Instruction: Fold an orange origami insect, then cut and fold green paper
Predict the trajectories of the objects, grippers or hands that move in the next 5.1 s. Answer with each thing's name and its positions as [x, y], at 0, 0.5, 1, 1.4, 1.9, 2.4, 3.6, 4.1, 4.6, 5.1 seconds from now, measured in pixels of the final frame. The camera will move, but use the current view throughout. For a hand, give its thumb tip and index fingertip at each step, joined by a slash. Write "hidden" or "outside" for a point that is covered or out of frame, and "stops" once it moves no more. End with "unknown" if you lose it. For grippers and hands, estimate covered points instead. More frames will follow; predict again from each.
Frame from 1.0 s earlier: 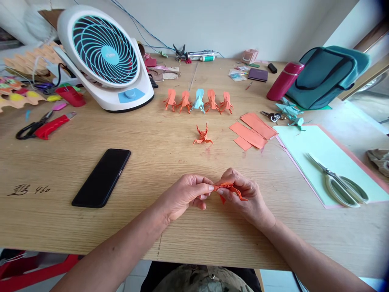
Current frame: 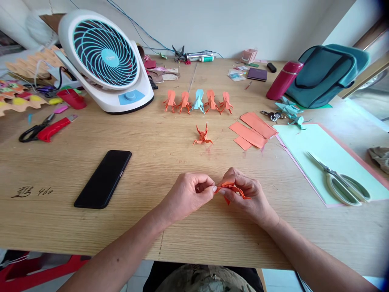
left hand: [215, 190]/[213, 199] [220, 190]/[214, 200] [219, 188]/[219, 195] [216, 188]/[218, 189] [217, 188]/[220, 191] [219, 187]/[222, 188] [214, 190]/[220, 197] [212, 188]/[222, 188] [211, 189]/[222, 189] [212, 187]/[221, 191]
right hand: [218, 191]/[222, 195] [218, 192]/[223, 194] [219, 190]/[224, 193] [220, 186]/[225, 191] [221, 187]/[226, 190] [223, 186]/[224, 189] [226, 182]/[225, 188] [227, 179]/[226, 185] [224, 184]/[223, 188] [222, 186]/[223, 189]

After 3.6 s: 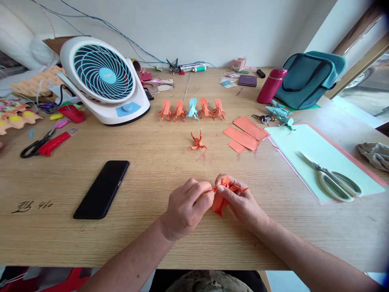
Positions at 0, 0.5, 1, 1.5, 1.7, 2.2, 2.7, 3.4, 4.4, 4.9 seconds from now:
left hand: [208, 194]/[214, 200] [207, 192]/[215, 191] [205, 193]/[215, 193] [206, 191]/[214, 194] [209, 189]/[214, 193] [212, 192]/[216, 192] [211, 187]/[211, 193] [210, 186]/[211, 192] [209, 189]/[213, 194] [214, 189]/[213, 193]
right hand: [219, 186]/[218, 191] [220, 183]/[220, 188] [217, 188]/[217, 191] [215, 189]/[217, 192] [214, 190]/[217, 192] [213, 192]/[217, 194] [217, 186]/[216, 191] [216, 186]/[218, 191] [215, 191]/[217, 192] [216, 189]/[217, 190]

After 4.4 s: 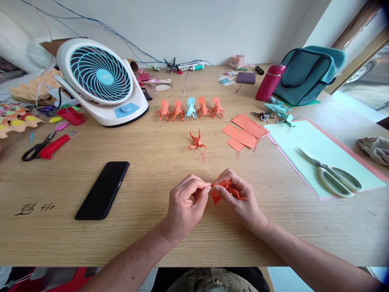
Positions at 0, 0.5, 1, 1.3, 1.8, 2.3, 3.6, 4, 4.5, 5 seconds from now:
orange origami insect: [224, 191] [223, 190] [220, 189] [217, 187] [217, 184] [217, 184] [212, 184] [211, 183] [203, 179] [200, 175]
left hand: [208, 188]/[212, 193] [213, 188]/[212, 192] [207, 186]/[206, 192] [208, 186]/[207, 194] [211, 185]/[209, 190] [215, 186]/[210, 190] [215, 188]/[208, 193] [212, 187]/[210, 190] [210, 181]/[202, 188] [204, 174]/[197, 183]
right hand: [214, 190]/[216, 191] [214, 188]/[216, 189] [215, 185]/[217, 188] [212, 188]/[213, 187] [214, 187]/[215, 188] [215, 187]/[217, 186] [216, 187]/[217, 189] [216, 188]/[216, 190] [211, 186]/[214, 194] [206, 194]/[211, 196]

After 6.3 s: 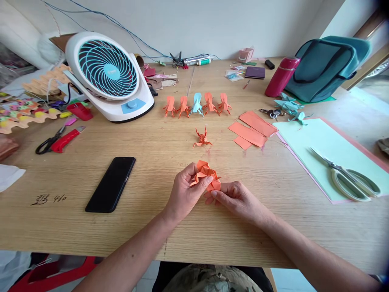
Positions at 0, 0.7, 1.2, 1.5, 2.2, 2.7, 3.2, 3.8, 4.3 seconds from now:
orange origami insect: [207, 175] [206, 176] [205, 176] [204, 174] [207, 176] [208, 177] [207, 176] [205, 174] [211, 183]
left hand: [213, 176]/[210, 180] [212, 173]/[205, 176] [213, 173]/[204, 179] [210, 171]/[203, 177] [212, 175]/[209, 178] [215, 179]/[213, 183] [215, 179]/[210, 183] [215, 177]/[208, 182] [221, 192]/[214, 190]
right hand: [209, 195]/[207, 206] [220, 192]/[207, 186] [218, 195]/[202, 193] [217, 197]/[205, 199] [215, 191]/[219, 186] [211, 189]/[220, 200] [223, 179]/[216, 188] [215, 189]/[213, 191] [225, 183]/[211, 189]

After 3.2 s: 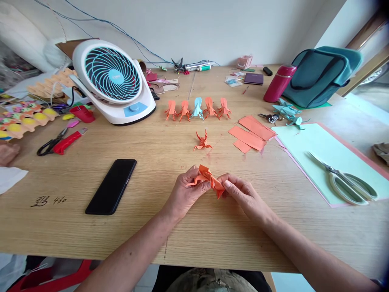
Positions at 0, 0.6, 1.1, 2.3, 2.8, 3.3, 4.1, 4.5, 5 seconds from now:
orange origami insect: [208, 178] [207, 176] [212, 186] [211, 176] [212, 175] [215, 176] [208, 171] [210, 172] [211, 174]
left hand: [216, 182]/[211, 186] [216, 180]/[209, 184] [222, 194]/[215, 192] [212, 173]/[208, 182] [215, 175]/[215, 179] [217, 177]/[213, 182] [210, 173]/[208, 177] [210, 174]/[209, 177] [212, 177]/[210, 176]
right hand: [224, 182]/[217, 191] [216, 192]/[213, 193] [226, 186]/[212, 192] [217, 191]/[220, 197] [221, 180]/[219, 183] [222, 182]/[222, 186] [219, 189]/[222, 181] [219, 188]/[223, 183] [221, 187]/[227, 184]

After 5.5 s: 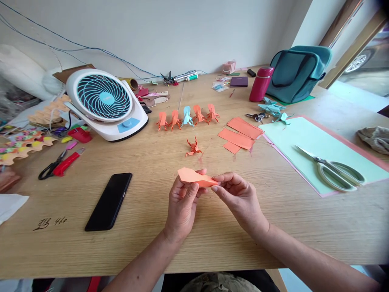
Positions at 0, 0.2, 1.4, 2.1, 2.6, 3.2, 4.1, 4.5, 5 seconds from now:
orange origami insect: [197, 178] [197, 177] [197, 175] [213, 177] [214, 175] [212, 181] [210, 185] [212, 181] [219, 184]
left hand: [199, 182]/[197, 176] [200, 182]/[198, 176] [200, 182]/[198, 186] [216, 187]/[215, 184] [216, 186]/[219, 182] [202, 176]/[204, 186] [196, 176]/[204, 190] [195, 178]/[209, 192] [222, 195]/[219, 188]
right hand: [212, 186]/[214, 182] [214, 185]/[215, 184] [215, 186]/[221, 195] [213, 185]/[215, 182] [214, 182]/[214, 180] [214, 188]/[212, 185] [215, 190]/[211, 186] [217, 188]/[214, 183] [215, 190]/[220, 188]

